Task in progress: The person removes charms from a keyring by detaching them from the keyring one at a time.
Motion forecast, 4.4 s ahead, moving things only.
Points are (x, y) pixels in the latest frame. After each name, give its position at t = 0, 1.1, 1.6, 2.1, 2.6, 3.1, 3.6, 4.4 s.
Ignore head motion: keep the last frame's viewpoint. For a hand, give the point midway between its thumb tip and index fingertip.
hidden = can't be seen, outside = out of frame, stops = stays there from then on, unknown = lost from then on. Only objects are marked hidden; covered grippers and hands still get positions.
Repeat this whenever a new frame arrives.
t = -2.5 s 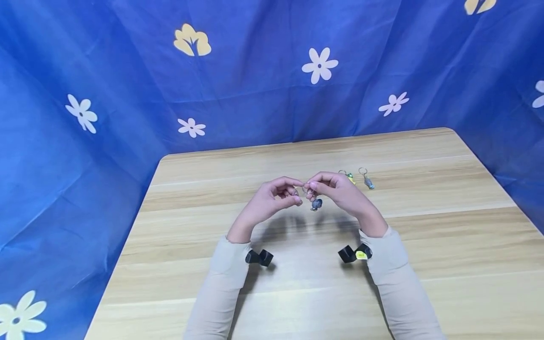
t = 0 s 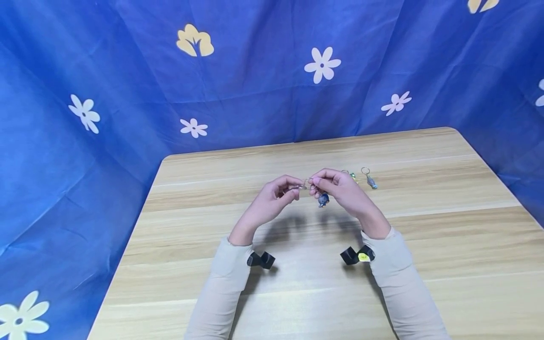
silver key on a ring: (294, 190) (296, 203) (294, 199) (294, 203) (299, 199) stops
left hand: (288, 189) (287, 198) stops

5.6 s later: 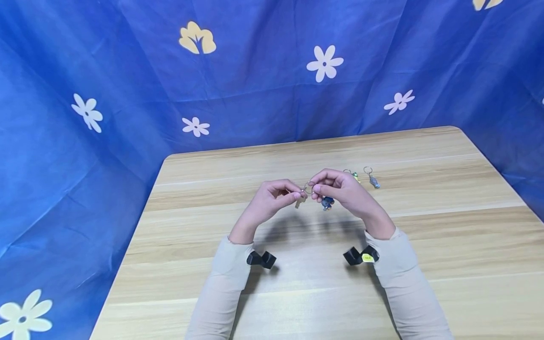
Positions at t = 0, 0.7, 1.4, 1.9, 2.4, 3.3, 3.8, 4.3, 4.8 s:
silver key on a ring: (301, 198) (290, 200) (290, 192) (290, 191) (291, 194) (288, 194) (288, 191) (288, 193) (290, 196)
blue figure charm keychain: (327, 201) (325, 203) (324, 193) (325, 191) (328, 188) (328, 192) stops
right hand: (299, 187) (295, 187) (289, 191) (291, 191) (296, 187) (295, 195) stops

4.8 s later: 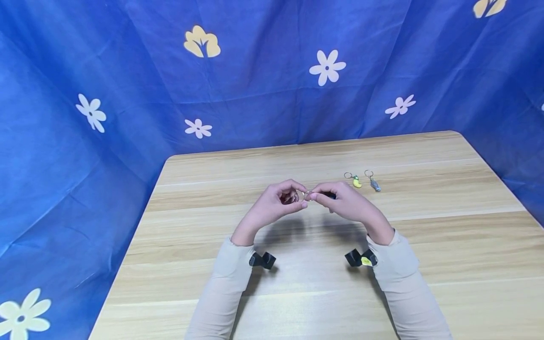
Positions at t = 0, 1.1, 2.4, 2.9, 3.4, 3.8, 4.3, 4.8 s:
silver key on a ring: (292, 197) (292, 197) (290, 196) (290, 197) (290, 196) (291, 196) (290, 198) (299, 207)

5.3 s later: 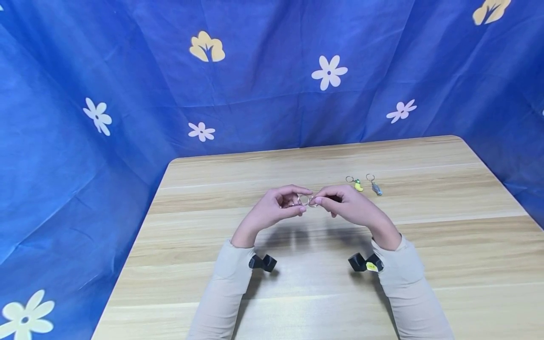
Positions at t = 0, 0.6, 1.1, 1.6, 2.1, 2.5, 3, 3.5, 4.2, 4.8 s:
silver key on a ring: (298, 205) (295, 204) (298, 210) (297, 204) (297, 203) (297, 203) (295, 203) (295, 202) (284, 211) (294, 209)

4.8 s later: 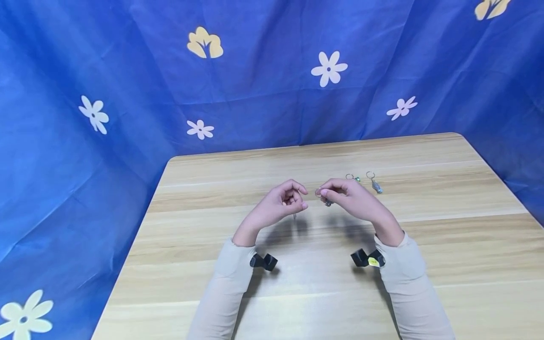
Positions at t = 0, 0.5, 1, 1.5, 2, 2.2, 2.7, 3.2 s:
silver key on a ring: (294, 208) (300, 207) (312, 206) (319, 194) (320, 194) (320, 191) (315, 196) (314, 191)
blue figure charm keychain: (329, 201) (336, 190) (354, 194) (349, 193) (343, 191) (343, 191) (343, 187) (342, 186)
left hand: (292, 201) (292, 200) (303, 202) (310, 190) (309, 186) (308, 183) (304, 182) (298, 178)
right hand: (306, 194) (319, 181) (338, 183) (335, 182) (328, 180) (327, 177) (326, 176) (327, 172)

